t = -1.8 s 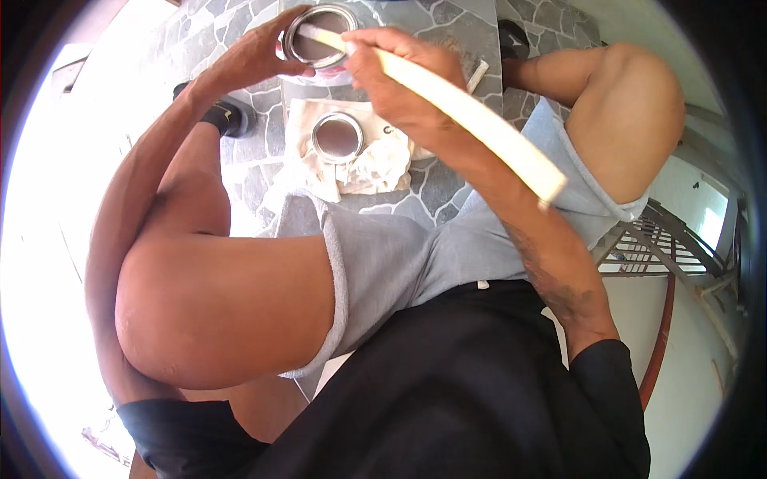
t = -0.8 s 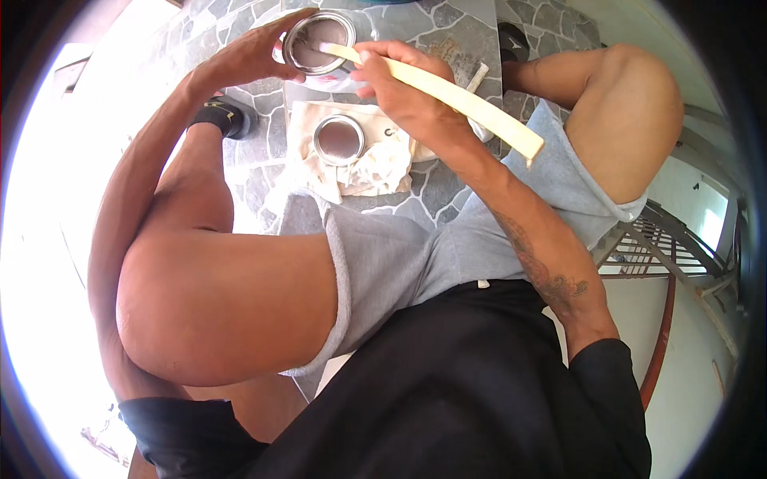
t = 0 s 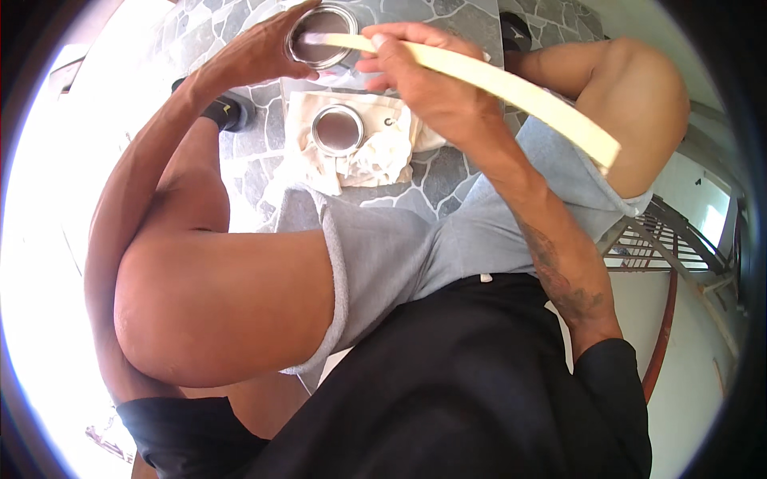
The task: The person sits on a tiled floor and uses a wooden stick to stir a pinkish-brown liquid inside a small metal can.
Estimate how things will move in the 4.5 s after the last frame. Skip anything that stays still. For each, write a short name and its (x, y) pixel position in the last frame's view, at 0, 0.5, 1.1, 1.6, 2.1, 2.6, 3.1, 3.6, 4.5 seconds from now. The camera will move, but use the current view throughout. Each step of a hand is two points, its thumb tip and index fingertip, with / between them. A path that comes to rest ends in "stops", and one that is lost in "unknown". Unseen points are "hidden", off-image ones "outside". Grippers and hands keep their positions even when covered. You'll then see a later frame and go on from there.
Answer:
long wooden stirring stick: (455, 65) (432, 67) (418, 72) (446, 64) (401, 86) (460, 66) (408, 77) (428, 71) (424, 65)
left hand: (306, 73)/(320, 2) (300, 68)/outside (301, 68)/(318, 9) (288, 69)/(301, 5) (287, 70)/(324, 4) (293, 73)/(314, 2) (287, 74)/(316, 3) (288, 68)/outside (278, 73)/(306, 10)
right hand: (374, 42)/(363, 35) (359, 48)/(353, 44) (337, 48)/(342, 45) (330, 41)/(347, 51) (329, 60)/(339, 49) (354, 47)/(354, 43) (327, 65)/(339, 63) (349, 59)/(350, 54) (342, 46)/(343, 42)

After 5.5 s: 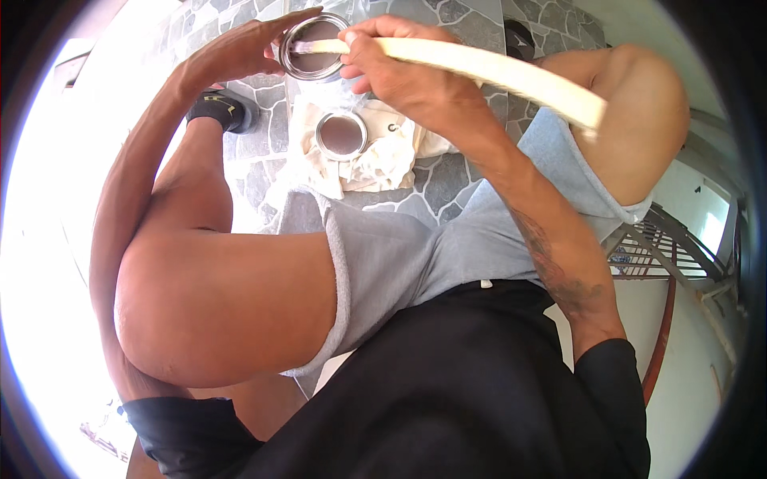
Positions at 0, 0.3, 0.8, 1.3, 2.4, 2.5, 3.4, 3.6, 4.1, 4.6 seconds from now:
long wooden stirring stick: (446, 55) (457, 46) (435, 70) (459, 12) outside (402, 11) outside outside outside outside
small open metal paint can: (316, 48) (318, 46) (322, 42) (306, 38) (298, 35) (307, 29) (316, 29) stops
left hand: (278, 70)/(319, 7) (280, 72)/(318, 6) (317, 74)/outside (291, 70)/outside (285, 61)/outside (297, 57)/outside (323, 68)/(277, 11) (326, 65)/(280, 10) (330, 58)/(289, 9) (328, 57)/(288, 10)
right hand: (348, 44)/(349, 45) (350, 33)/(352, 34) (354, 49)/(352, 51) (350, 18)/(352, 26) (322, 3)/(354, 14) (293, 2)/(319, 11) unknown

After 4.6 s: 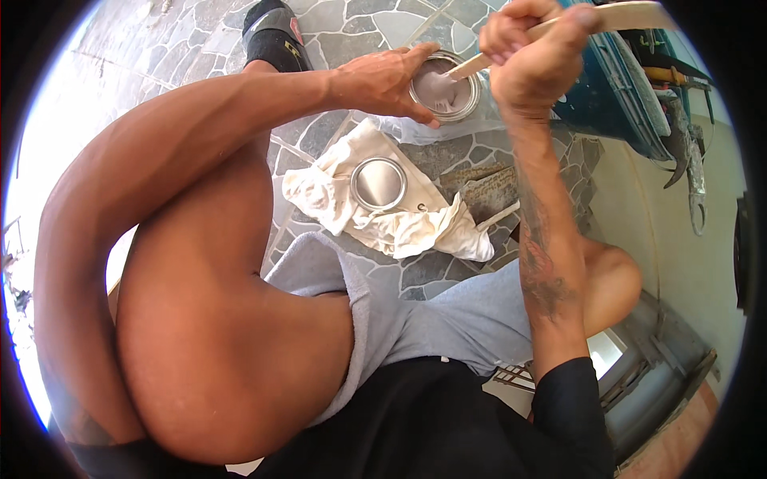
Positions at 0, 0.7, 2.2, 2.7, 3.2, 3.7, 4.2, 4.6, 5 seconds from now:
long wooden stirring stick: (545, 29) (504, 33) (497, 36) (504, 40) (485, 44) (508, 35) (531, 51) (574, 45) (572, 68)
small open metal paint can: (445, 89) (446, 91) (452, 100) (452, 99) (455, 104) (456, 102) (456, 101) (450, 111) (451, 119)
left hand: (437, 124)/(441, 50) (435, 129)/(438, 55) (441, 133)/(447, 61) (435, 130)/(443, 60) (442, 136)/(448, 77) (441, 135)/(454, 66) (444, 133)/(462, 65) (424, 138)/(463, 77) (420, 144)/(469, 90)
right hand: (606, 24)/(506, 21) (543, 17)/(480, 49) outside/(488, 28) outside/(507, 23) (521, 16)/(479, 50) (544, 7)/(497, 41) (551, 29)/(503, 51) (580, 26)/(527, 57) (530, 29)/(525, 75)

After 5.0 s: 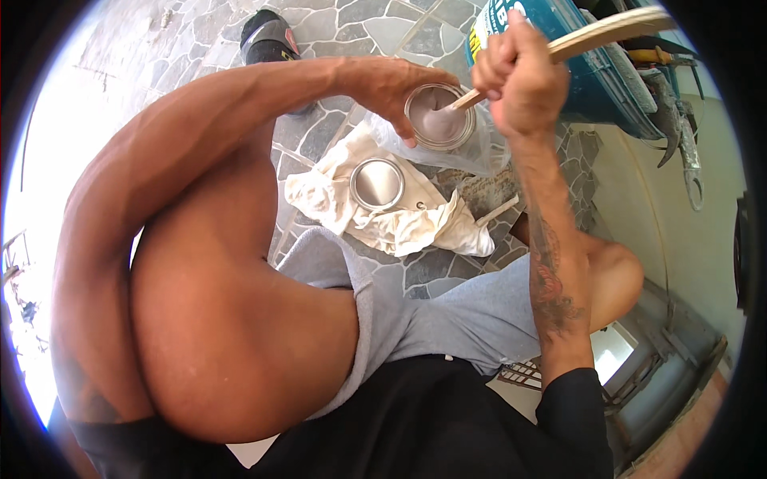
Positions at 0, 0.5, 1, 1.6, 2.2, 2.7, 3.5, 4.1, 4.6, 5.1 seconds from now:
long wooden stirring stick: (545, 53) (534, 85) (533, 87) (551, 70) (527, 92) (509, 43) (541, 59) (537, 68) (529, 77) (556, 93)
small open metal paint can: (439, 117) (437, 120) (434, 121) (438, 122) (440, 124) (441, 125) (440, 124) (444, 122) (442, 128) (439, 134)
left hand: (410, 143)/(454, 88) (406, 145)/(453, 91) (403, 143)/(447, 91) (407, 148)/(453, 94) (409, 150)/(453, 95) (409, 148)/(452, 92) (411, 145)/(456, 91) (421, 153)/(452, 87) (416, 162)/(450, 85) (407, 155)/(478, 101)
right hand: (501, 21)/(501, 66) (497, 54)/(490, 89) (491, 59)/(490, 89) (509, 32)/(502, 68) (468, 53)/(465, 64) outside/(469, 6) (564, 28)/(512, 37) (547, 37)/(502, 65) (556, 54)/(503, 53) (584, 70)/(523, 62)

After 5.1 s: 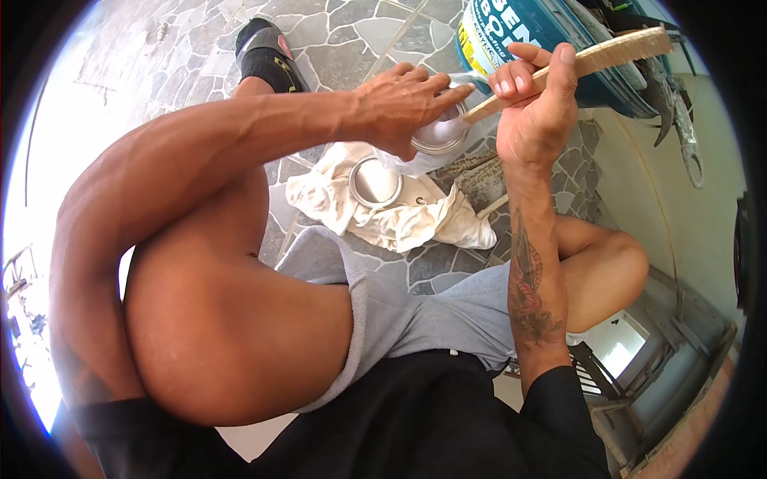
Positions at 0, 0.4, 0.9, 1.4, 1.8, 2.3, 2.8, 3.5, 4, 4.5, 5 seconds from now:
long wooden stirring stick: (545, 77) (550, 64) (556, 110) (568, 126) (556, 120) (548, 120) (531, 113) (526, 148) (542, 150) (549, 138) (521, 141)
small open metal paint can: (436, 127) (423, 132) (444, 140) (447, 143) (454, 141) (452, 145) (449, 141) (454, 142) (455, 143) (460, 144) (449, 150)
left hand: (406, 150)/(472, 92) (378, 146)/(439, 92) (410, 167)/(438, 99) (414, 170)/(454, 104) (431, 174)/(449, 106) (425, 171)/(455, 107) (420, 165)/(454, 111) (429, 164)/(462, 110) (428, 166)/(456, 110) (436, 171)/(454, 112) (424, 171)/(463, 113)
right hand: (571, 51)/(511, 49) (530, 28)/(501, 64) (553, 60)/(515, 110) (562, 72)/(534, 118) (538, 76)/(523, 116) (522, 80)/(512, 119) (498, 77)/(494, 117) (503, 95)/(489, 133) (520, 97)/(501, 134) (528, 92)/(499, 119) (505, 94)/(476, 122)

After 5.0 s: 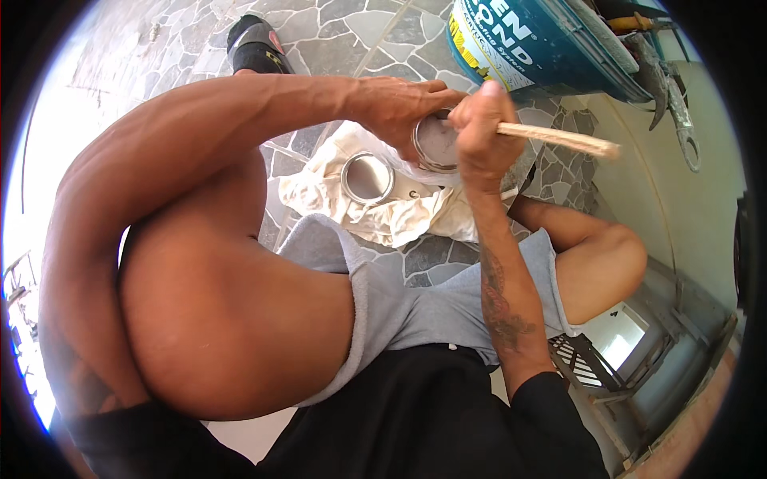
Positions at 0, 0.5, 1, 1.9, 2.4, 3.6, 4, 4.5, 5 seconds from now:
long wooden stirring stick: (515, 129) (543, 136) (564, 140) (572, 147) (555, 119) (545, 107) (534, 109) (546, 147) (571, 147)
small open metal paint can: (443, 141) (453, 130) (457, 128) (453, 127) stops
left hand: (418, 163)/(456, 104) (431, 162)/(454, 97) (441, 163)/(441, 95) (434, 162)/(437, 96) (432, 167)/(437, 101) (420, 149)/(477, 95) (423, 160)/(469, 96) (421, 163)/(462, 87) (425, 161)/(465, 81)
right hand: (498, 82)/(470, 111) (514, 79)/(491, 109) (538, 80)/(509, 122) (544, 99)/(535, 140) (516, 77)/(517, 121) (520, 66)/(504, 101) (502, 67)/(487, 106) (520, 88)/(500, 127) (567, 91)/(540, 130)

